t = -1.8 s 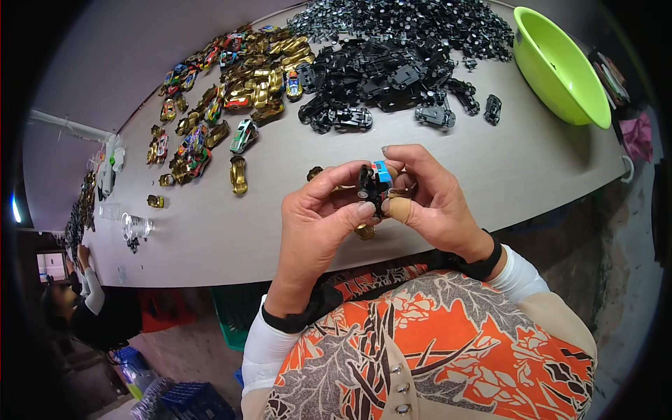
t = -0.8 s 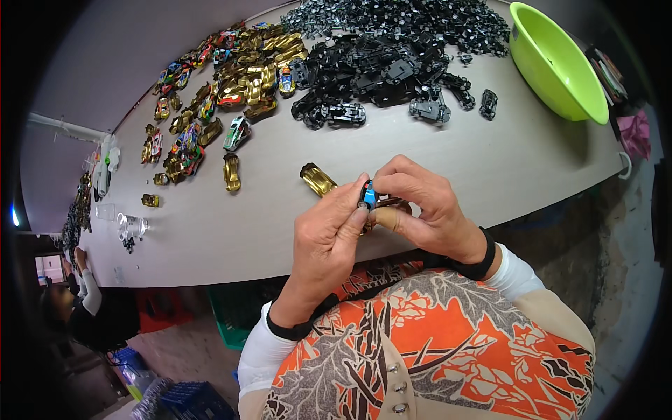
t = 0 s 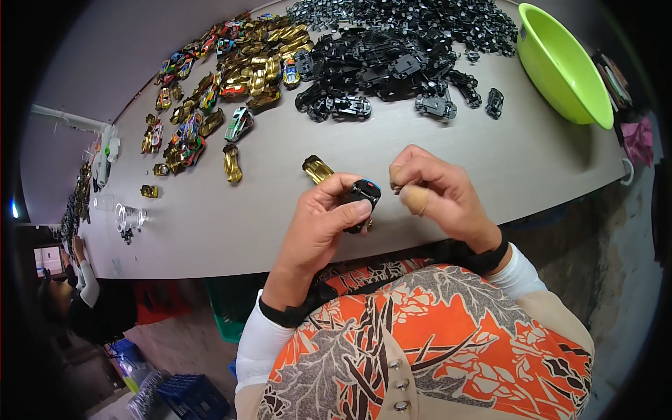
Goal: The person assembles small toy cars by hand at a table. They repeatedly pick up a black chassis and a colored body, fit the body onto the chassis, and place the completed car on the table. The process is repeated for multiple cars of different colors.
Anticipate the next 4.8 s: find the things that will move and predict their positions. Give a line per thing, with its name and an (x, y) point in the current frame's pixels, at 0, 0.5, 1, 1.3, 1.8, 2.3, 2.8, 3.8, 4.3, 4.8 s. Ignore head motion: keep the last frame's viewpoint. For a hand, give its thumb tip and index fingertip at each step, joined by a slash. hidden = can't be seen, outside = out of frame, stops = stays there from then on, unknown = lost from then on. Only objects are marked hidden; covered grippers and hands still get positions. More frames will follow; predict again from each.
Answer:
blue and red car body: (370, 186) (371, 212) (371, 206) (365, 206) (362, 210) (359, 214) (351, 238) hidden hidden hidden
black car chassis: (361, 199) (366, 223) (358, 211) (361, 214) (341, 208) (357, 225) (348, 245) hidden hidden hidden
white and green car body: (345, 196) (345, 196) (345, 196) (345, 196) (345, 196) (345, 196) (345, 196) (379, 172) (412, 152) (398, 154)
black car chassis: (349, 107) (349, 107) (349, 107) (349, 107) (349, 107) (349, 107) (349, 107) (349, 107) (334, 95) (308, 136)
small metal hand tool: (404, 187) (404, 207) (398, 189) (397, 203) (393, 194) (390, 209) (377, 231) (391, 161) (433, 141) (423, 150)
left hand: (367, 205)/(371, 186) (376, 225)/(379, 220) (365, 214)/(369, 206) (372, 221)/(378, 208) (350, 199)/(354, 185) (367, 229)/(370, 217) (358, 253)/(358, 239) (334, 146)/(340, 132) (334, 104)/(324, 90) (311, 121)/(307, 120)
right hand: (402, 202)/(399, 193) (396, 222)/(391, 215) (393, 199)/(389, 196) (389, 214)/(381, 207) (390, 206)/(384, 202) (386, 223)/(379, 219) (365, 247)/(368, 243) (392, 163)/(385, 154) (425, 146)/(423, 137) (408, 162)/(398, 139)

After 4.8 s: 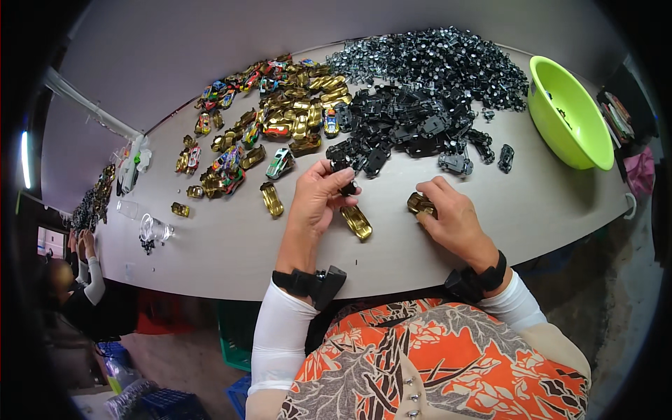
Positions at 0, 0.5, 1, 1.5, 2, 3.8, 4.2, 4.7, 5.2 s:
white and green car body: (422, 205) (419, 209) (411, 220) (412, 255) (430, 218) (400, 240) (401, 239) (400, 247) (373, 249)
black car chassis: (345, 183) (373, 213) (375, 227) (379, 235) (385, 234) (392, 239) (395, 238) (394, 249) (372, 255)
small metal hand tool: (443, 202) (432, 212) hidden hidden hidden (415, 240) (418, 241) (416, 248) (406, 250)
left hand: (350, 170)/(345, 168) (370, 210)/(367, 200) (394, 224)/(391, 215) (403, 245)/(398, 240) (381, 228)/(388, 215) (395, 253)/(393, 224) (396, 249)/(398, 217) (395, 266)/(394, 226) (385, 268)/(379, 244)
right hand: (429, 213)/(422, 191) (424, 220)/(416, 190) (419, 229)/(418, 195) (427, 254)/(414, 236) (444, 226)/(445, 218) (406, 254)/(397, 228) (403, 253)/(400, 230) (397, 258)/(401, 240) (409, 253)/(410, 255)

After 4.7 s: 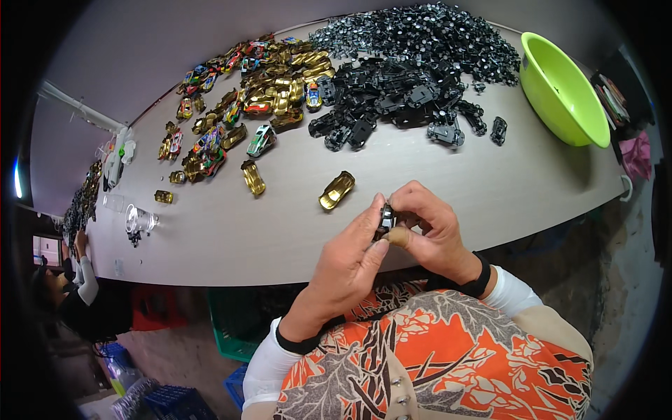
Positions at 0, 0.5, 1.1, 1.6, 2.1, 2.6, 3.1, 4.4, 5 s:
white and green car body: (387, 219) (361, 222) (353, 240) (354, 239) (356, 238) (351, 260) (263, 314) hidden hidden
black car chassis: (381, 223) (359, 231) (357, 242) (338, 225) (358, 246) (354, 265) (264, 319) hidden hidden
blue and gold car body: (337, 190) (337, 190) (337, 190) (337, 190) (337, 190) (337, 190) (334, 192) (374, 206) (377, 182)
small metal hand tool: (405, 220) (395, 223) (385, 231) (377, 232) (380, 229) (379, 249) hidden hidden (392, 183)
left hand: (383, 241)/(380, 198) (373, 244)/(365, 219) (371, 252)/(364, 239) (334, 222)/(332, 208) (360, 248)/(364, 240) (362, 273)/(362, 262) (269, 319)/(266, 309) (371, 215)/(361, 196) (277, 163)/(268, 147)
right hand: (385, 233)/(388, 212) (398, 226)/(399, 229) (376, 240)/(372, 239) (376, 237)/(371, 232) (376, 243)/(369, 236) (370, 263)/(371, 261) (364, 201)/(346, 195) (387, 198)/(395, 193) (384, 193)/(384, 189)

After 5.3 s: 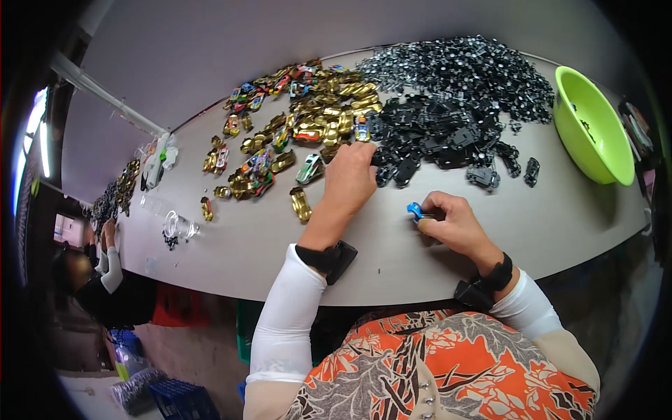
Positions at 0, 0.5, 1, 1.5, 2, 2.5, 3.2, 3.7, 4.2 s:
blue and gold car body: (418, 213) (415, 215) (412, 225) (417, 231) (420, 233) (414, 241) (397, 249) (399, 249) (404, 258)
black car chassis: (378, 157) (360, 179) (391, 219) (403, 233) (388, 237) (392, 243) (394, 258) (395, 254) (393, 267)
small metal hand tool: (430, 216) (430, 218) hidden hidden hidden hidden (417, 259) (416, 259) (424, 259)
left hand: (373, 169)/(372, 153) (350, 186)/(344, 167) (399, 226)/(389, 209) (396, 232)/(397, 210) (382, 240)/(388, 215) (392, 249)/(393, 221) (398, 268)/(396, 230) (398, 263)/(401, 228) (397, 275)/(401, 260)
right hand: (425, 223)/(424, 218) (425, 223)/(425, 215) (419, 225)/(412, 216) (427, 226)/(414, 216) (425, 241)/(427, 215) (417, 252)/(422, 230) (406, 266)/(397, 244) (406, 264)/(401, 246) (420, 266)/(421, 267)

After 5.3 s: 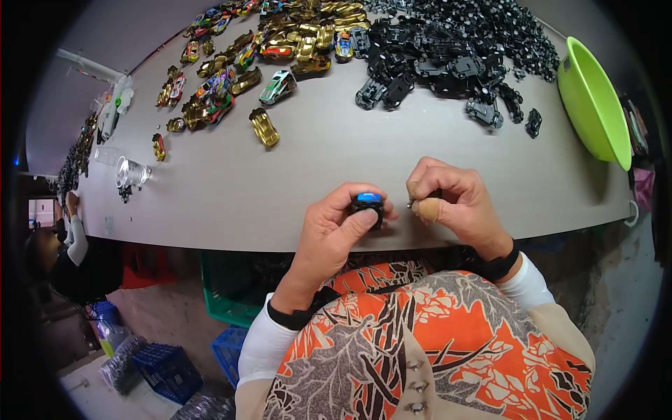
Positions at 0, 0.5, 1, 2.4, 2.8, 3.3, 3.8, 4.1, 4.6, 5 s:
blue and gold car body: (368, 197) (382, 228) (382, 240) hidden hidden hidden hidden hidden hidden hidden
black car chassis: (366, 212) (371, 237) (369, 249) hidden hidden hidden hidden hidden hidden hidden
yellow and gold car body: (264, 127) (264, 127) (264, 127) (261, 122) (404, 164) (448, 163) (463, 141) (431, 136) (430, 163) (433, 172)
black car chassis: (398, 90) (398, 90) (398, 90) (398, 90) (398, 90) (398, 90) (445, 123) (418, 117) (418, 164) (407, 173)
small metal hand tool: (419, 199) (406, 228) (406, 235) (454, 114) (435, 160) (461, 162) (475, 148) (465, 156) (443, 174) (444, 171)
left hand: (377, 213)/(384, 197) (383, 245)/(386, 233) (382, 257)/(385, 243) (271, 129)/(259, 120) (383, 174)/(396, 138) (436, 179)/(444, 141) (421, 140)/(416, 120) (401, 143)/(398, 122) (400, 174)/(403, 148) (390, 190)/(391, 146)
right hand: (418, 208)/(420, 205) (401, 238)/(400, 231) (396, 249)/(395, 241) (445, 120)/(443, 110) (431, 175)/(429, 155) (449, 172)/(447, 158) (470, 151)/(470, 140) (436, 173)/(435, 159) (431, 184)/(437, 164) (429, 183)/(428, 157)

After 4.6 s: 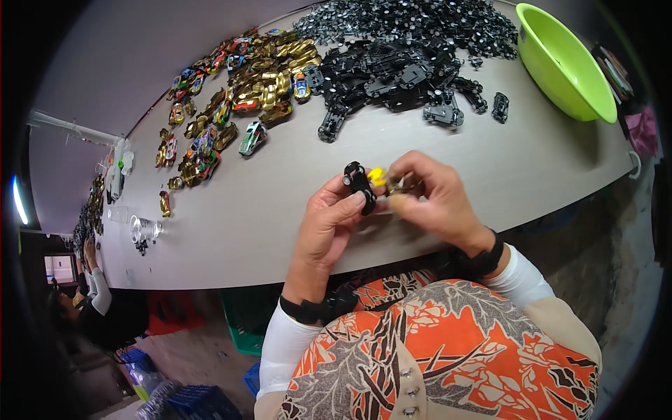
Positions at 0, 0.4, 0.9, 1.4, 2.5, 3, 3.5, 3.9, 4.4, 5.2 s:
yellow and gold car body: (382, 182) (379, 190) (367, 196) (349, 203) (366, 224) (364, 236) (335, 257) (344, 237) (342, 252) hidden
black car chassis: (359, 188) (352, 198) (350, 205) (349, 207) (362, 233) (362, 243) (338, 236) (349, 246) (350, 258) hidden
small metal hand tool: (404, 187) (401, 185) (391, 201) (382, 213) (395, 221) (393, 231) (385, 226) (378, 228) (375, 246) (351, 175)
left hand: (363, 196)/(366, 170) (355, 213)/(354, 172) (351, 211)/(348, 177) (363, 224)/(357, 187) (373, 240)/(376, 225) (372, 248)/(374, 243) (342, 232)/(334, 213) (364, 251)/(366, 238) (361, 265)/(361, 254) (245, 195)/(240, 182)
right hand: (395, 198)/(395, 179) (387, 199)/(384, 175) (379, 211)/(379, 182) (373, 221)/(361, 193) (394, 230)/(389, 229) (384, 240)/(380, 237) (384, 233)/(378, 230) (378, 238)/(373, 235) (370, 253)/(369, 249) (351, 179)/(339, 173)

